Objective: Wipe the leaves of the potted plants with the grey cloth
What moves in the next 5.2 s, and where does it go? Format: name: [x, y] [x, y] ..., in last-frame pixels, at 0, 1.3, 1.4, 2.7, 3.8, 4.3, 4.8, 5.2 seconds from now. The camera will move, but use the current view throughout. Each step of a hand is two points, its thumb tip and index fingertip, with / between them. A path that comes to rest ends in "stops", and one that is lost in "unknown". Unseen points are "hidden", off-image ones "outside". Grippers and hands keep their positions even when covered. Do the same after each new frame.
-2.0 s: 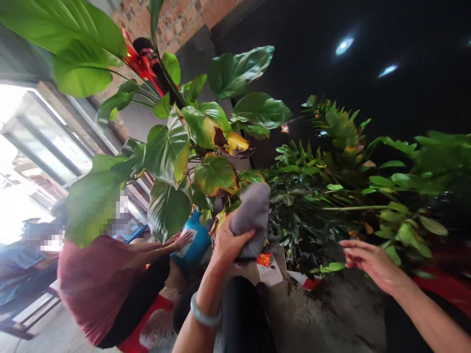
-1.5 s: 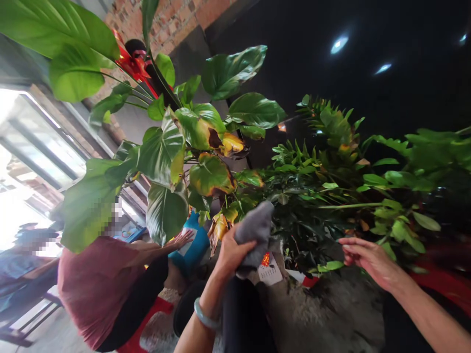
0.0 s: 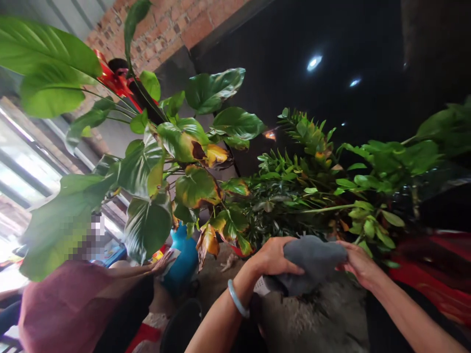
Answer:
grey cloth: [309, 263] [234, 224] [233, 225] [301, 249] [310, 268] [275, 262] [250, 257] [283, 267]
left hand: [304, 268]/[303, 240] [237, 237]/[228, 221] [240, 236]/[230, 223] [295, 262]/[291, 233] [294, 281]/[298, 251] unknown
right hand: [327, 250]/[333, 249] [322, 251]/[324, 245] [321, 252]/[323, 245] [323, 250]/[326, 245] [325, 249]/[327, 245] [324, 250]/[326, 244] [321, 251]/[323, 245] [320, 249]/[322, 243]

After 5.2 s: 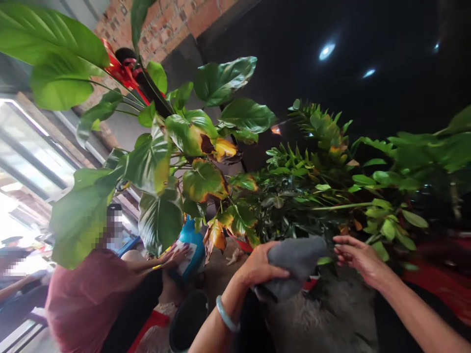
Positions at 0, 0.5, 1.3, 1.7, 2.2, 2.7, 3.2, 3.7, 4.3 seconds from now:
grey cloth: [293, 265] [304, 199] [319, 287] [310, 251] [250, 219] [246, 213] [287, 257] [310, 221] [312, 223]
left hand: [288, 279]/[287, 250] [307, 225]/[296, 201] [313, 299]/[312, 267] [309, 279]/[304, 248] [257, 238]/[248, 223] [251, 226]/[240, 212] [283, 272]/[278, 246] [310, 237]/[298, 211] [313, 243]/[301, 216]
right hand: [333, 247]/[334, 241] [334, 247]/[333, 241] [340, 245]/[337, 237] [335, 246]/[330, 238] [336, 243]/[333, 238] [335, 242]/[332, 238] [337, 243]/[333, 238] [335, 244]/[330, 243] [345, 230]/[335, 239]

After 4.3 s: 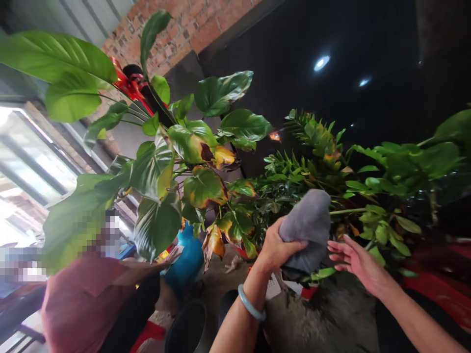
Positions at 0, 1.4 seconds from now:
grey cloth: [308, 228] [309, 283]
left hand: [308, 248]/[297, 221] [331, 341]/[284, 275]
right hand: [340, 235]/[331, 244] [304, 307]/[302, 296]

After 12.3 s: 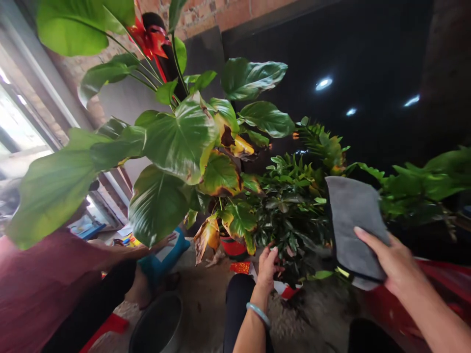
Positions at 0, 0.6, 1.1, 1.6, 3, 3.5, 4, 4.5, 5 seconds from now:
grey cloth: [358, 230] [370, 238] [371, 256] [339, 277] [292, 269] [284, 267] [290, 286] [284, 288] [335, 282]
left hand: [277, 247]/[276, 245] [284, 250]/[280, 257] [282, 255]/[277, 255] [254, 241]/[252, 243] [254, 253]/[247, 247] [265, 247]/[264, 247] [264, 245]/[264, 246] [262, 244]/[261, 251] [268, 248]/[266, 245]
right hand: [353, 230]/[354, 227] [362, 237]/[360, 234] [371, 249]/[365, 244] [339, 257]/[331, 252] [291, 257]/[288, 242] [284, 255]/[283, 238] [292, 273]/[291, 258] [289, 278]/[286, 264] [333, 284]/[328, 279]

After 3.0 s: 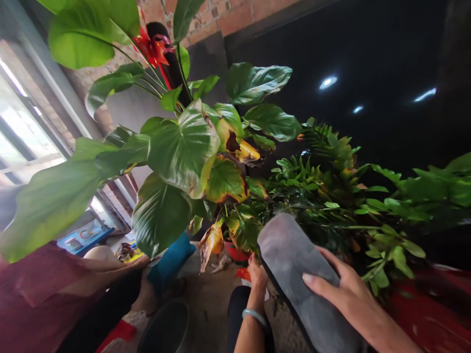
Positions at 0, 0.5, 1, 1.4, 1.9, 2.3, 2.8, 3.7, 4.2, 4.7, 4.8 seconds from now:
grey cloth: [305, 282] [296, 280] [303, 300] [296, 301] [353, 296] [340, 254] [276, 258] [307, 306] [303, 286] [318, 308] [314, 305]
left hand: [262, 260]/[254, 254] [274, 254]/[273, 254] [273, 252]/[273, 254] [270, 251]/[269, 259] [277, 256]/[275, 253] [276, 254]/[274, 253] [262, 246]/[274, 246] [251, 249]/[259, 254] [307, 297]/[297, 278] [327, 319]/[310, 289] [325, 319]/[305, 286]
right hand: [304, 270]/[300, 251] [296, 266]/[294, 247] [305, 286]/[303, 268] [302, 291]/[297, 274] [350, 298]/[344, 291] [348, 257]/[346, 250] [287, 259]/[284, 247] [310, 292]/[308, 276] [311, 300]/[312, 269] [328, 336]/[319, 313] [339, 325]/[328, 305]

